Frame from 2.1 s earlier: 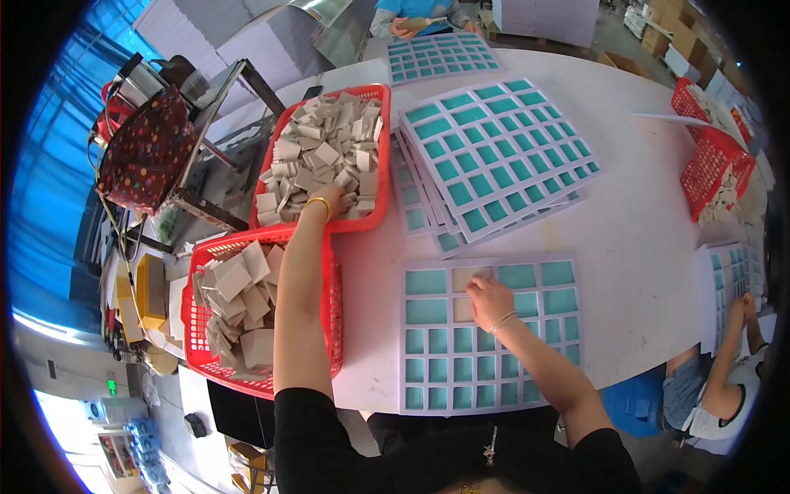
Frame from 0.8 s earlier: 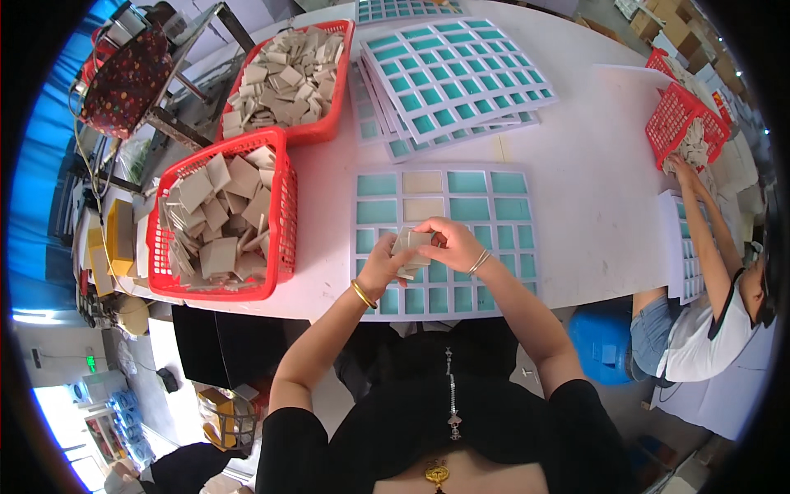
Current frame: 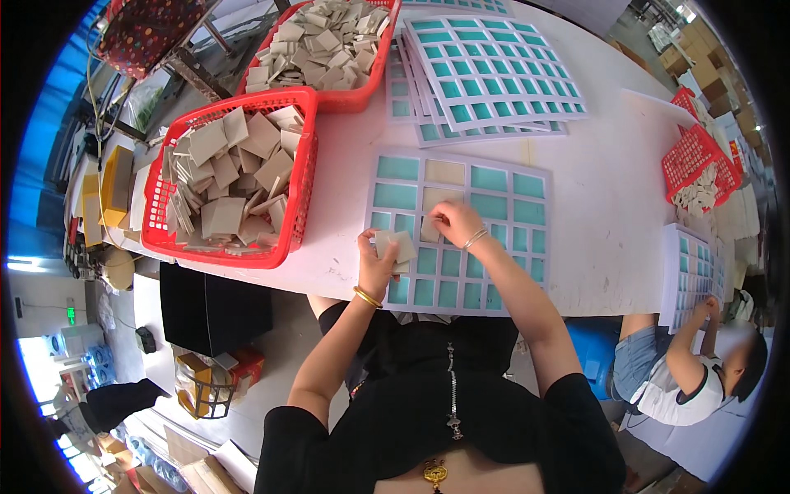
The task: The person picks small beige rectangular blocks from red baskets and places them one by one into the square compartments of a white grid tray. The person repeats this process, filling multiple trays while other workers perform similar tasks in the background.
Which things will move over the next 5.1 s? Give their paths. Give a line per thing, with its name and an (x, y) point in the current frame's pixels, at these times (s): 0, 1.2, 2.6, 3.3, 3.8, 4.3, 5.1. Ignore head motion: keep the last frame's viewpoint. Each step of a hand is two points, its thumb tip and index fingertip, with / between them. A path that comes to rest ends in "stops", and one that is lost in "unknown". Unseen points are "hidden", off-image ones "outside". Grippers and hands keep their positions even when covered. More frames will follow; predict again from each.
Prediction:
white grid tray with teal compartments: (459, 235) (459, 235) (459, 235) (459, 235) (471, 243) (606, 261) (693, 281)
small beige block: (431, 228) (449, 234) (449, 234) (449, 234) (449, 234) (449, 234) hidden
small beige block: (400, 245) (458, 238) (484, 234) (484, 234) (484, 234) (484, 234) hidden
small beige block: (395, 252) (413, 245) (450, 270) (445, 271) (465, 273) (465, 273) hidden
small beige block: (390, 249) (405, 261) (425, 269) (424, 269) (441, 271) (441, 271) hidden
left hand: (396, 241)/(378, 231) (408, 252)/(401, 247) (422, 261)/(429, 255) (410, 279)/(421, 266) (392, 272)/(379, 250) (484, 227)/(479, 198) (408, 168)/(400, 142)
right hand: (434, 222)/(435, 216) (458, 231)/(458, 223) (458, 265)/(460, 259) (451, 273)/(453, 267) (548, 267)/(564, 260) (665, 259)/(684, 261) (554, 154)/(567, 142)

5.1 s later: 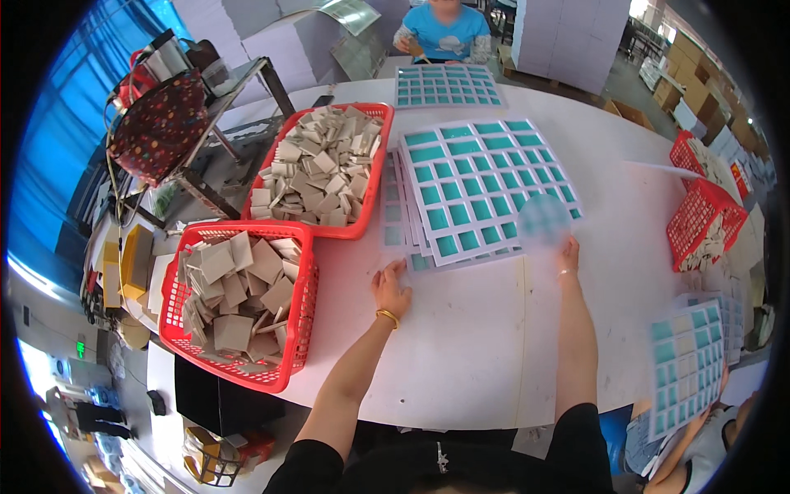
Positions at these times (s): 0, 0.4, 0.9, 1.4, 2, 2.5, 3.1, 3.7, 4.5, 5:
stack of white and teal grid trays: (484, 190) (503, 228) (465, 347) (461, 353) stops
black plastic bin: (227, 395) (227, 395) (227, 395) (227, 395) (227, 395) (227, 395) (212, 382) (242, 401) (266, 429) (266, 429)
large beige block: hidden hidden hidden hidden (232, 321) (307, 385) (428, 358) (425, 361) (329, 333) hidden
beige block: hidden hidden hidden hidden (230, 328) (196, 397) (223, 394) hidden hidden hidden
left hand: (406, 289)/(398, 263) (404, 305)/(394, 289) (359, 425)/(348, 409) (253, 339)/(242, 330) (222, 331)/(218, 319) (207, 400)/(211, 392) (247, 398)/(230, 390) (273, 428)/(273, 426) (202, 340)/(178, 336) (185, 310)/(172, 309)
right hand: (555, 250)/(567, 235) (561, 304)/(573, 292) (544, 416)/(553, 404) (622, 395)/(633, 387) (464, 379)/(468, 358) (308, 385)/(314, 378) (428, 354)/(436, 345) (427, 357)/(432, 351) (335, 336)/(337, 322) (289, 329)/(280, 292)

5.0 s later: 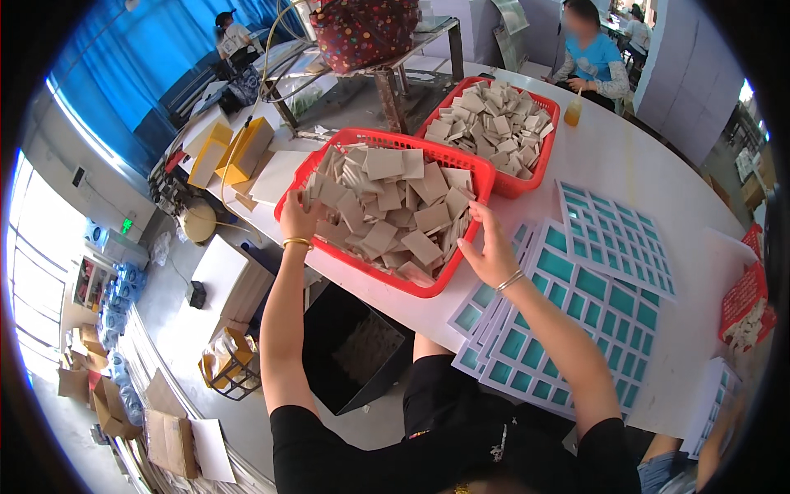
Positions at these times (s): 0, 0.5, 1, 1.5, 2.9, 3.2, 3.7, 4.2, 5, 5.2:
large beige block: hidden (389, 201) (397, 193) (403, 210) (414, 237) (447, 214) (554, 325) (579, 304) (579, 229) (567, 242)
large beige block: hidden hidden (410, 196) (411, 207) (418, 236) (448, 221) (546, 332) (631, 325) (673, 274) (689, 293)
left hand: (317, 199)/(301, 194) (384, 215)/(374, 200) (394, 188)/(383, 179) (369, 187)/(391, 192) (397, 240)/(390, 223) (391, 246)/(379, 217) (529, 340)/(550, 301) (558, 318)/(570, 287) (565, 232)/(558, 235) (554, 247)/(549, 239)
right hand: (461, 241)/(473, 203) (401, 208)/(416, 168) (412, 200)/(419, 176) (410, 209)/(418, 191) (426, 241)/(434, 228) (456, 218)/(460, 211) (543, 345)/(555, 314) (632, 325)/(633, 321) (674, 267)/(669, 271) (693, 288)/(688, 286)

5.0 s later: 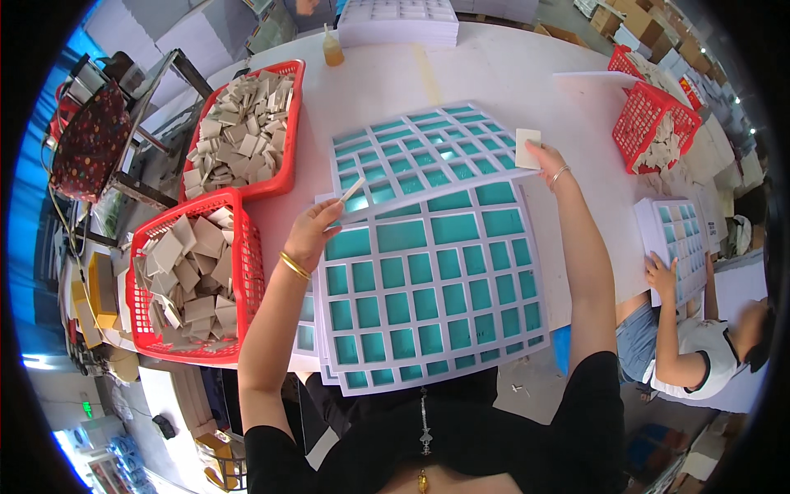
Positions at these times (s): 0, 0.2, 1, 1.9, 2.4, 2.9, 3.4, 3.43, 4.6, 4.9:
white grid tray with teal compartments: (432, 158) (430, 160) (427, 277) stops
large beige block: (352, 190) (329, 225) (382, 211) (406, 208) (400, 211) stops
large beige block: (528, 148) (557, 164) (565, 265) (425, 251) (406, 243) stops
small beige block: hidden hidden hidden hidden hidden hidden hidden hidden (233, 138) (338, 184)
left hand: (337, 204)/(342, 204) (321, 238)/(324, 223) (377, 223)/(371, 193) (395, 219)/(409, 213) (358, 227)/(381, 223) (387, 241)/(387, 223) (275, 149)/(268, 142) (272, 151)/(263, 144) (241, 138)/(245, 138) (344, 202)/(354, 202)
right hand: (524, 141)/(523, 146) (558, 157)/(552, 155) (561, 272)/(563, 262) (446, 243)/(442, 232) (425, 230)/(425, 225) (411, 251)/(412, 251) (407, 261)/(412, 260) (408, 261)/(413, 260) (406, 255)/(413, 255) (421, 223)/(418, 210)

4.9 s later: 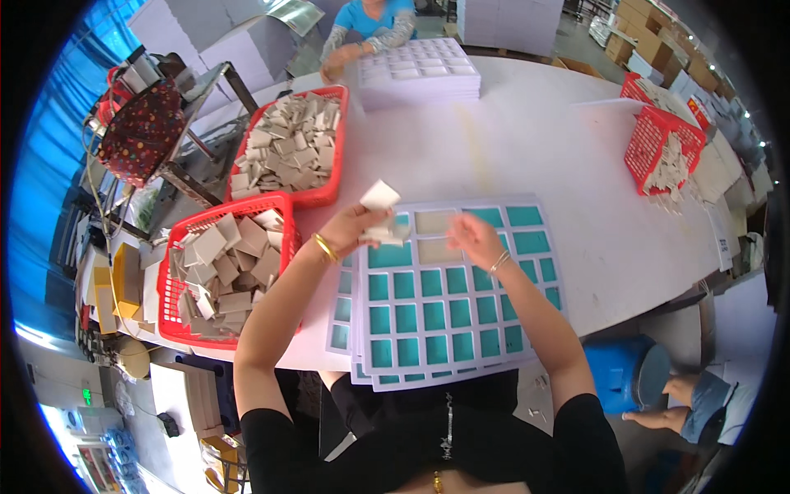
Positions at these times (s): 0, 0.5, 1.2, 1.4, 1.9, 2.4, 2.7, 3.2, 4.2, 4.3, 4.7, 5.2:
small beige block: (388, 232) (434, 266) (427, 282) stops
small beige block: (385, 232) (404, 278) (408, 277) (424, 275) (452, 280) stops
small beige block: (381, 205) (387, 282) (394, 294) (408, 300) (398, 299) (417, 294) (430, 296) (468, 291) (456, 313) stops
small beige block: (379, 196) (382, 274) (387, 286) (398, 290) (394, 305) (410, 296) (419, 303) (400, 304) (431, 316) stops
left hand: (384, 211)/(392, 213) (386, 268)/(385, 256) (392, 282)/(390, 274) (403, 285)/(402, 281) (388, 284)/(394, 281) (411, 293)/(412, 284) (423, 300)/(425, 283) (413, 297)/(413, 290) (424, 308)/(428, 300) (422, 311)/(427, 303) (417, 329)/(431, 321) (367, 314)/(368, 294)
right hand: (450, 233)/(446, 223) (442, 257)/(444, 249) (424, 273)/(427, 259) (430, 274)/(430, 265) (460, 275)/(455, 268) (458, 288)/(455, 281) (440, 311)/(436, 296) (478, 295)/(476, 285) (460, 308)/(455, 301) (460, 311)/(456, 304) (465, 319)/(457, 310) (472, 326)/(464, 318)

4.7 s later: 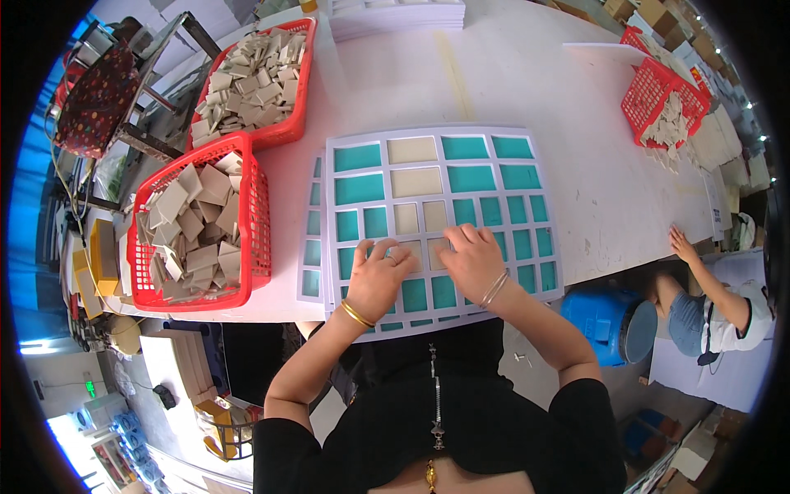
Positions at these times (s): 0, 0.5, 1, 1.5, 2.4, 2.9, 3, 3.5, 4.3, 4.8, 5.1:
white grid tray with teal compartments: (437, 219) (437, 219) (441, 219) (450, 206) (588, 198) (583, 193) (584, 193) (685, 213) stops
large beige block: hidden hidden hidden hidden hidden hidden hidden (263, 225) (401, 178) (414, 177) (413, 178)
large beige block: hidden hidden hidden hidden hidden hidden hidden (275, 225) (511, 182) (487, 155) (427, 139)
left hand: (396, 271)/(412, 262) (341, 255)/(341, 232) (335, 268)/(327, 250) (329, 264)/(323, 243) (427, 256)/(432, 237) (232, 247)/(225, 231) (240, 259)/(235, 241) (264, 239)/(256, 228) (394, 163)/(390, 158) (395, 169)/(399, 162) (384, 196)/(398, 188)
right hand: (451, 260)/(441, 250) (458, 269)/(449, 259) (543, 265)/(559, 250) (572, 259)/(573, 248) (635, 244)/(649, 236) (605, 220)/(616, 202) (605, 221)/(617, 203) (439, 230)/(434, 199) (532, 178)/(542, 159) (509, 155)/(515, 142) (447, 132)/(447, 125)

